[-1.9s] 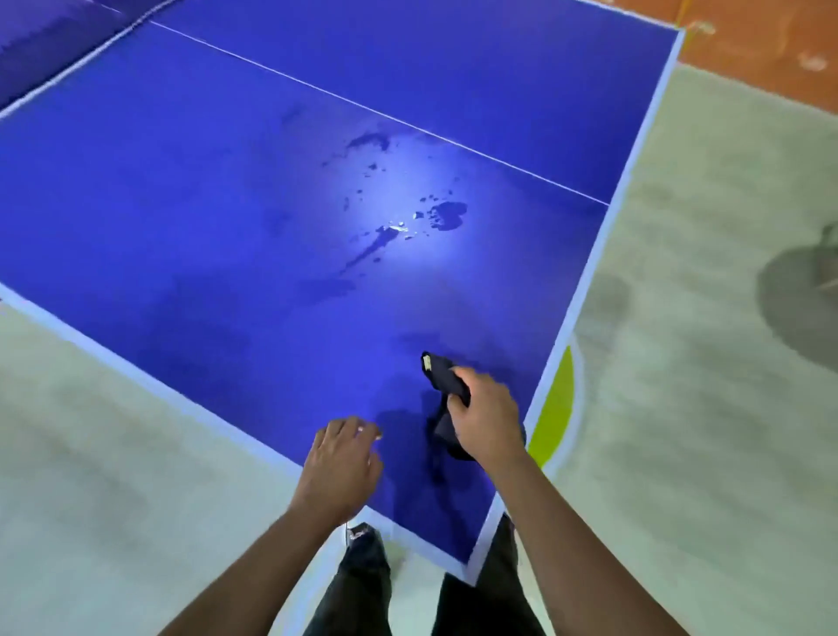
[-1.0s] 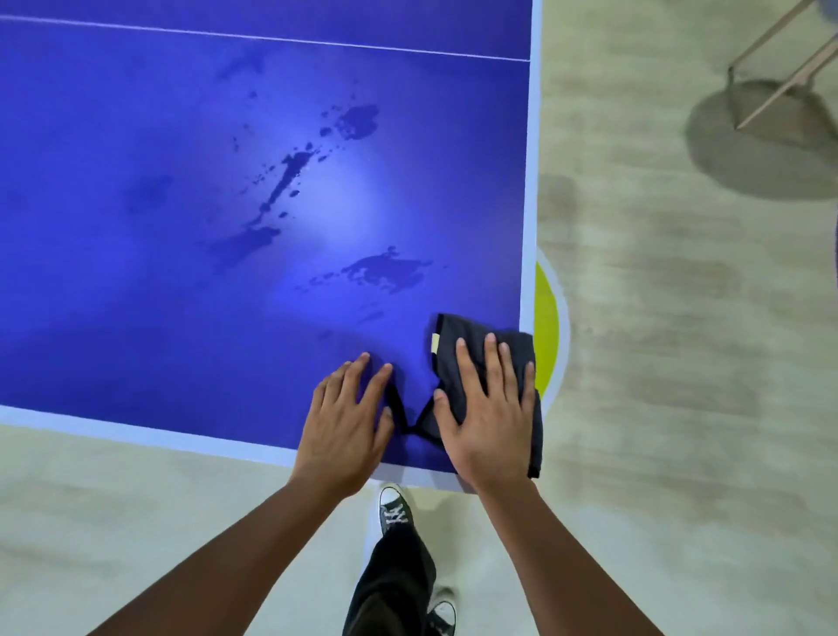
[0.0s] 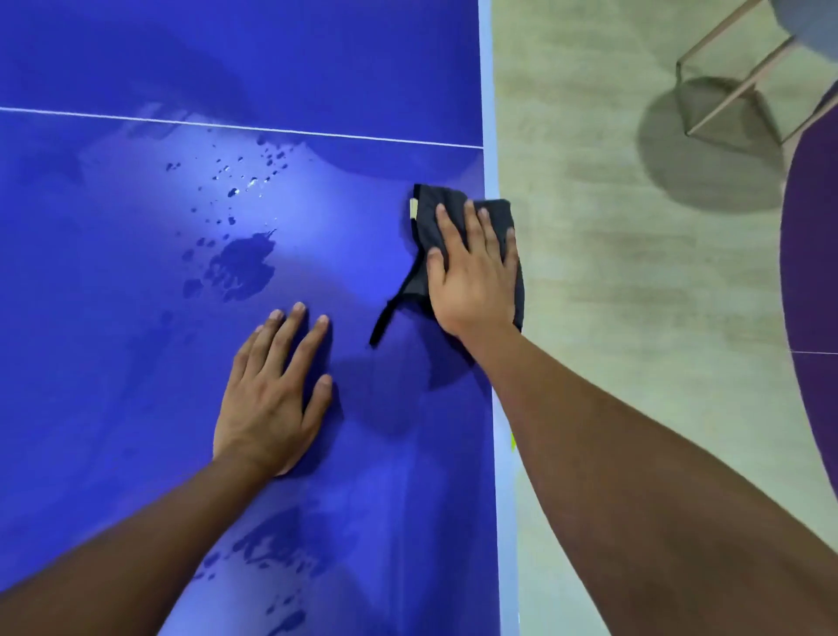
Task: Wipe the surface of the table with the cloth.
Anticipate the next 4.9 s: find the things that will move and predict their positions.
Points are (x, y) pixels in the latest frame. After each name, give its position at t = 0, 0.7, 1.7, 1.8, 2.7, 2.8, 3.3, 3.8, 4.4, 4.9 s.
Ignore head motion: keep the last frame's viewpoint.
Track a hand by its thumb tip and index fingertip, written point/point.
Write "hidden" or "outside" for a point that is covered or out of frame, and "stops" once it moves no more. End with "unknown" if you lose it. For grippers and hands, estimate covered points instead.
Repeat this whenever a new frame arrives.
dark gray cloth: (463, 262) (458, 255) outside outside (399, 310) (406, 255) (416, 158) (335, 358) outside outside
left hand: (323, 375)/(315, 321) (320, 368)/(317, 318) outside outside (254, 402)/(258, 348) (255, 400)/(256, 346) (253, 392)/(259, 342) (225, 401)/(232, 357) outside outside
right hand: (439, 250)/(450, 209) (433, 254)/(442, 212) outside outside (369, 303)/(385, 255) (377, 245)/(392, 201) (386, 154)/(399, 118) (304, 362)/(308, 311) outside outside/(197, 624)

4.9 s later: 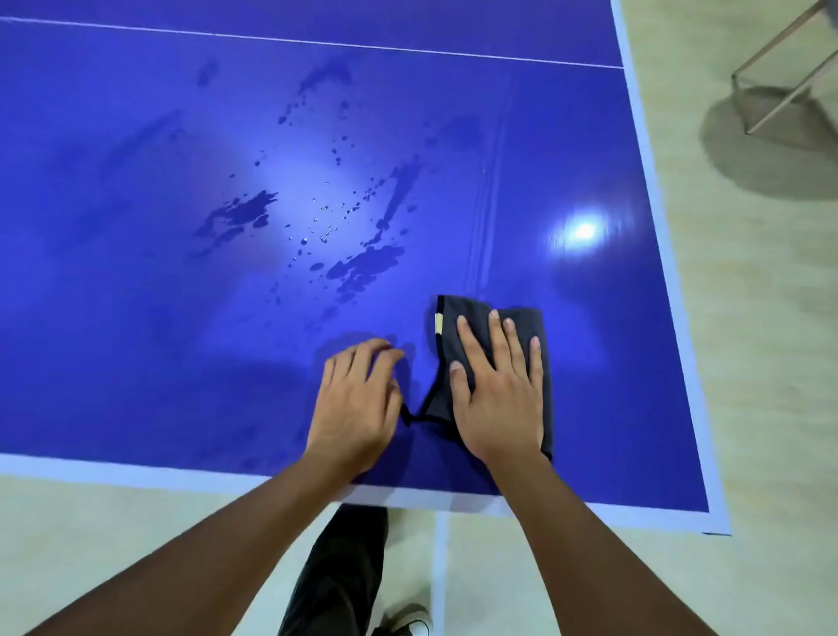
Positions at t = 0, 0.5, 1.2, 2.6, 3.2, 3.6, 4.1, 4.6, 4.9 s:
dark gray cloth: (492, 375) (499, 170) (506, 57) (374, 388) (412, 125) (423, 81) (427, 81) (392, 62) (342, 86)
left hand: (388, 385)/(396, 362) (359, 162)/(362, 144) (365, 145)/(367, 123) (286, 263)/(294, 239) (355, 137)/(356, 115) (373, 143)/(372, 120) (361, 133)/(358, 115) (230, 138)/(235, 126) (230, 140)/(236, 124)
right hand: (461, 364)/(470, 321) (478, 160)/(489, 133) (485, 49)/(494, 30) (349, 384)/(348, 337) (393, 115)/(394, 89) (401, 73)/(403, 57) (405, 73)/(409, 49) (372, 57)/(367, 34) (327, 91)/(311, 68)

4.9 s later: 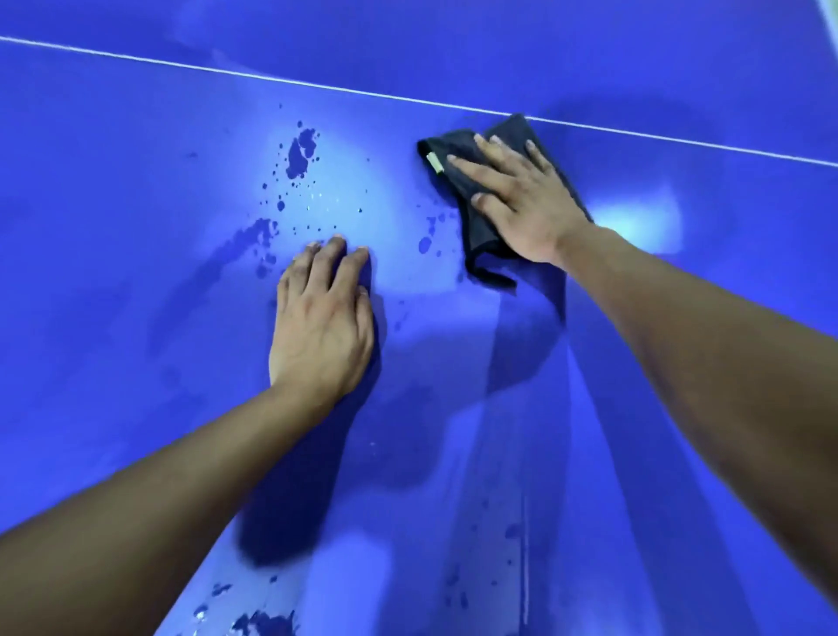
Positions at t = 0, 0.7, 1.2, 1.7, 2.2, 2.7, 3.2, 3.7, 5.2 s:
dark gray cloth: (504, 190) outside outside (416, 430) (478, 201) (651, 175) outside (571, 212) (727, 341)
left hand: (351, 290)/(354, 256) (279, 606)/(287, 532) outside (292, 466)/(303, 404) (427, 353)/(431, 310) (550, 345)/(532, 297) (560, 344)/(543, 298) (518, 400)/(507, 345) (533, 569)/(508, 498)
right hand: (481, 196)/(457, 157) outside/(390, 610) outside (380, 432)/(358, 375) (451, 192)/(447, 150) (635, 166)/(635, 128) outside (546, 211)/(544, 162) (700, 339)/(708, 288)

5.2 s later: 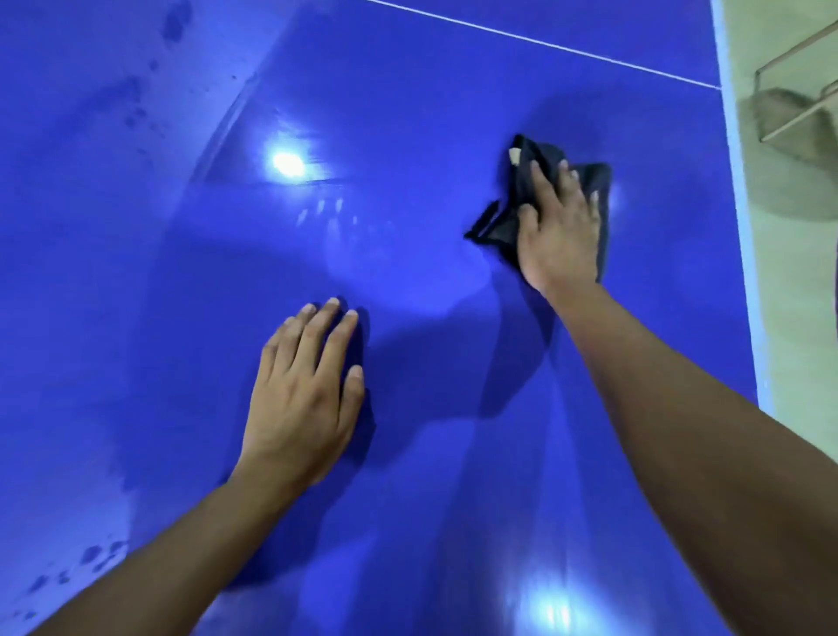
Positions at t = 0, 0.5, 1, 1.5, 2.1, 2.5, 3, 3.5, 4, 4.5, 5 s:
dark gray cloth: (554, 210) (276, 251) (718, 326) (693, 348) (244, 383) (474, 408) (747, 517) (546, 513) (216, 560) (709, 617) outside
left hand: (349, 364)/(341, 317) (316, 429)/(306, 376) (433, 495)/(434, 433) (374, 532)/(378, 465) outside/(256, 593) outside/(412, 601) outside/(465, 587) outside outside outside outside
right hand: (530, 207)/(542, 164) (250, 260)/(236, 208) (695, 320)/(712, 281) (669, 340)/(685, 298) (204, 402)/(190, 341) (446, 417)/(455, 359) (725, 510)/(743, 458) (510, 507)/(537, 452) (178, 590)/(175, 519) (687, 620)/(713, 567) outside/(644, 596)

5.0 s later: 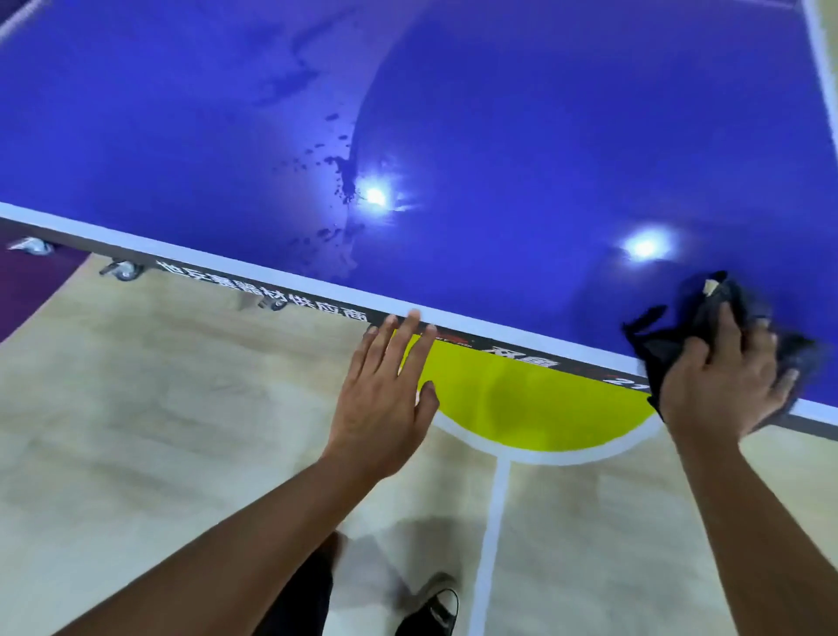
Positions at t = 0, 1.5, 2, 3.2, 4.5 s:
dark gray cloth: (724, 351) (383, 99) outside (320, 103) (290, 68)
left hand: (426, 382)/(426, 330) (257, 118)/(266, 100) (273, 88)/(277, 64) (260, 79)/(269, 57) (194, 62)/(206, 45)
right hand: (704, 349)/(734, 318) (358, 89)/(379, 58) outside (295, 98)/(311, 71) (272, 65)/(280, 34)

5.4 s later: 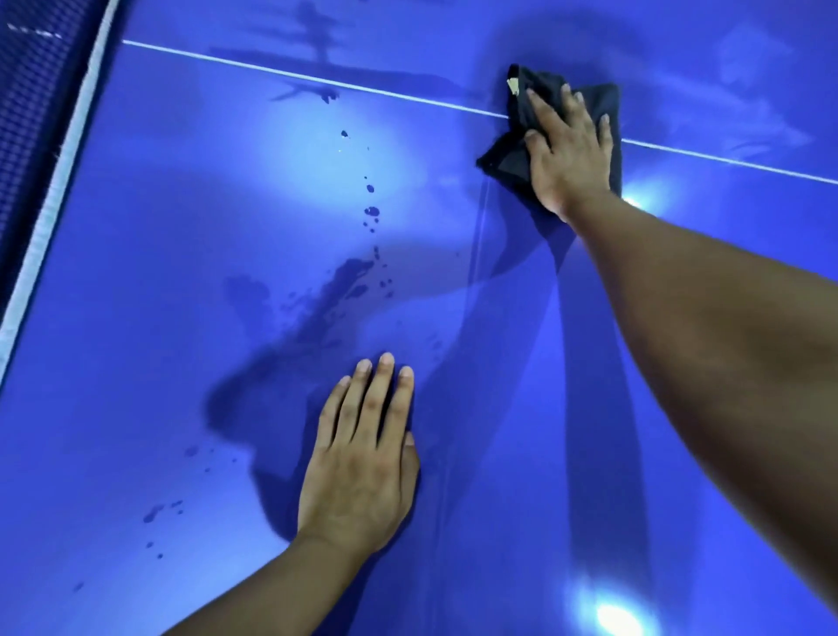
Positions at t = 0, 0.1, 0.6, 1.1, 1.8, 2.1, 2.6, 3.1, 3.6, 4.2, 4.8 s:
dark gray cloth: (560, 142) (529, 169) (453, 474) outside (390, 374) (430, 243) (499, 190) (815, 258) (555, 180) (562, 217) (821, 341)
left hand: (400, 433)/(394, 374) (398, 433)/(392, 376) (344, 485)/(352, 434) outside (299, 483)/(296, 416) (354, 418)/(372, 358) (480, 410)/(486, 361) (497, 410)/(498, 364) (390, 462)/(392, 406) (478, 459)/(479, 401) (484, 458)/(485, 403)
right hand: (533, 136)/(532, 96) (505, 166)/(500, 123) (421, 483)/(402, 428) outside (358, 379)/(338, 329) (397, 236)/(396, 186) (478, 186)/(476, 138) (795, 250)/(817, 220) (528, 170)/(545, 127) (543, 210)/(553, 166) (796, 331)/(819, 295)

